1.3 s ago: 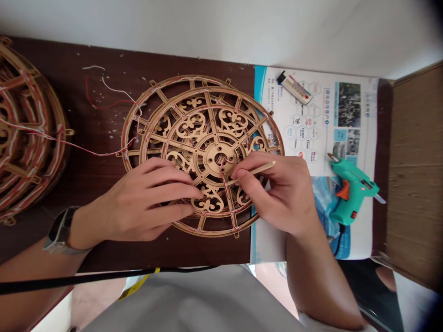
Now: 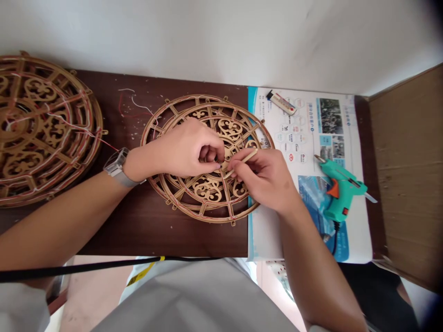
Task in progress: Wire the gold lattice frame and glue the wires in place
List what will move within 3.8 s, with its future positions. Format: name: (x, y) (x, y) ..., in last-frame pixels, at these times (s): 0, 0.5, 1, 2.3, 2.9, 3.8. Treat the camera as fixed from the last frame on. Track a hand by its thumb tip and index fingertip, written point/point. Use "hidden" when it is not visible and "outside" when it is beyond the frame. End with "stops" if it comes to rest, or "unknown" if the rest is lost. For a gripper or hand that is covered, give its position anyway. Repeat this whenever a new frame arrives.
thin wooden stick: (241, 163) (241, 163) (242, 163) (242, 165) (241, 165) (239, 174)
left hand: (219, 163)/(219, 165) (220, 164)/(215, 170) (220, 165)/(219, 179) (216, 166)/(220, 169) (218, 168)/(222, 179) (216, 168)/(221, 181)
right hand: (233, 165)/(229, 173) (233, 164)/(230, 173) (235, 164)/(233, 174) (235, 166)/(233, 178) (234, 167)/(230, 177) (232, 175)/(232, 187)

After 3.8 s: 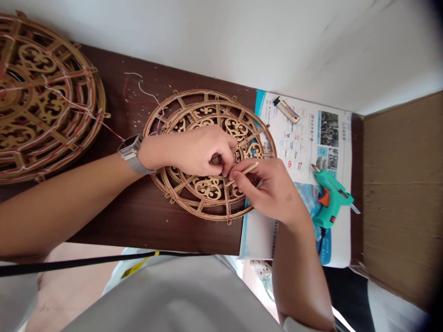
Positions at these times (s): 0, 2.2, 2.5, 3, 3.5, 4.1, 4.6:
thin wooden stick: (242, 174) (249, 160) (245, 160) (245, 153) (245, 154) (248, 155) (250, 154)
right hand: (235, 174)/(233, 186) (240, 155)/(236, 161) (235, 153)/(234, 160) (239, 147)/(234, 155) (240, 147)/(233, 154) (243, 147)/(239, 154) (243, 146)/(240, 154)

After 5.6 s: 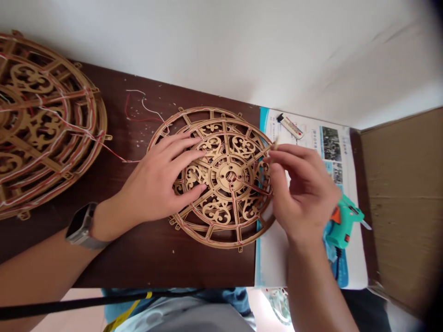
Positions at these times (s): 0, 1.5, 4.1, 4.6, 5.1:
thin wooden stick: (270, 151) (287, 166) stops
teal hot glue gun: (347, 218) hidden (359, 234) (358, 235) (315, 230)
left hand: (204, 186)/(210, 155) (193, 184)/(207, 152) unknown

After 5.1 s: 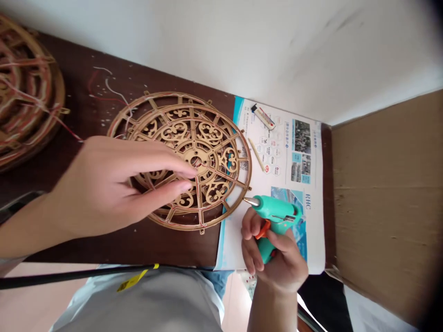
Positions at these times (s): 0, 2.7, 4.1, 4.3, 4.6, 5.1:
teal hot glue gun: (278, 215) (310, 225) (264, 257) (262, 254) (262, 252) (262, 249)
right hand: (271, 232)/(257, 235) (282, 230)/(284, 233) (238, 254)/(237, 247) (237, 255)/(236, 249) unknown

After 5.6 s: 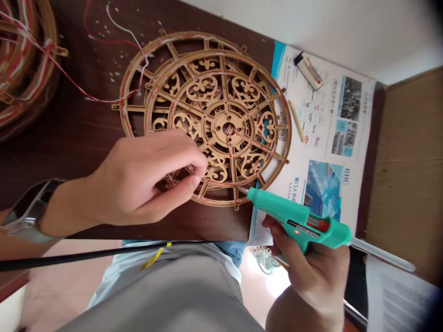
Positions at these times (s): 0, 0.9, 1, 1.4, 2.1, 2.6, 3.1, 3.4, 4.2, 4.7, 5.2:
teal hot glue gun: (298, 220) (297, 216) (292, 216) (291, 216) (294, 218) (291, 217) (292, 217) (280, 215) (288, 218) (277, 218) (274, 216)
right hand: (271, 226)/(268, 217) (271, 224)/(269, 215) (268, 222)/(267, 219) (268, 225)/(268, 218) (268, 227)/(267, 223) (268, 227)/(266, 218) (268, 225)/(269, 228) (258, 225)/(256, 207) (265, 228)/(266, 225) (257, 230)/(259, 222) (252, 225)/(248, 224)

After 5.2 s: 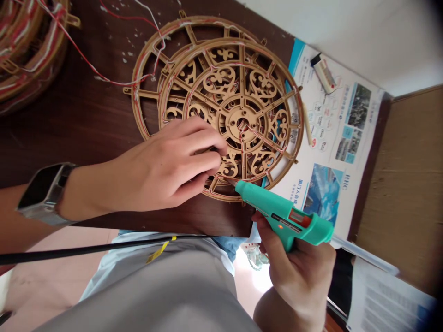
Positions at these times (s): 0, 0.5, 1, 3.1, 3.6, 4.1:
thin wooden stick: (307, 124) (307, 124) (307, 124) (307, 124) (306, 109) (351, 181)
teal hot glue gun: (286, 215) (292, 219) (280, 214) (392, 162) stops
right hand: (257, 222)/(254, 221) (260, 227)/(262, 226) (256, 222)/(255, 219) (362, 158)/(358, 167) (309, 111)/(304, 119) (351, 172)/(349, 167)

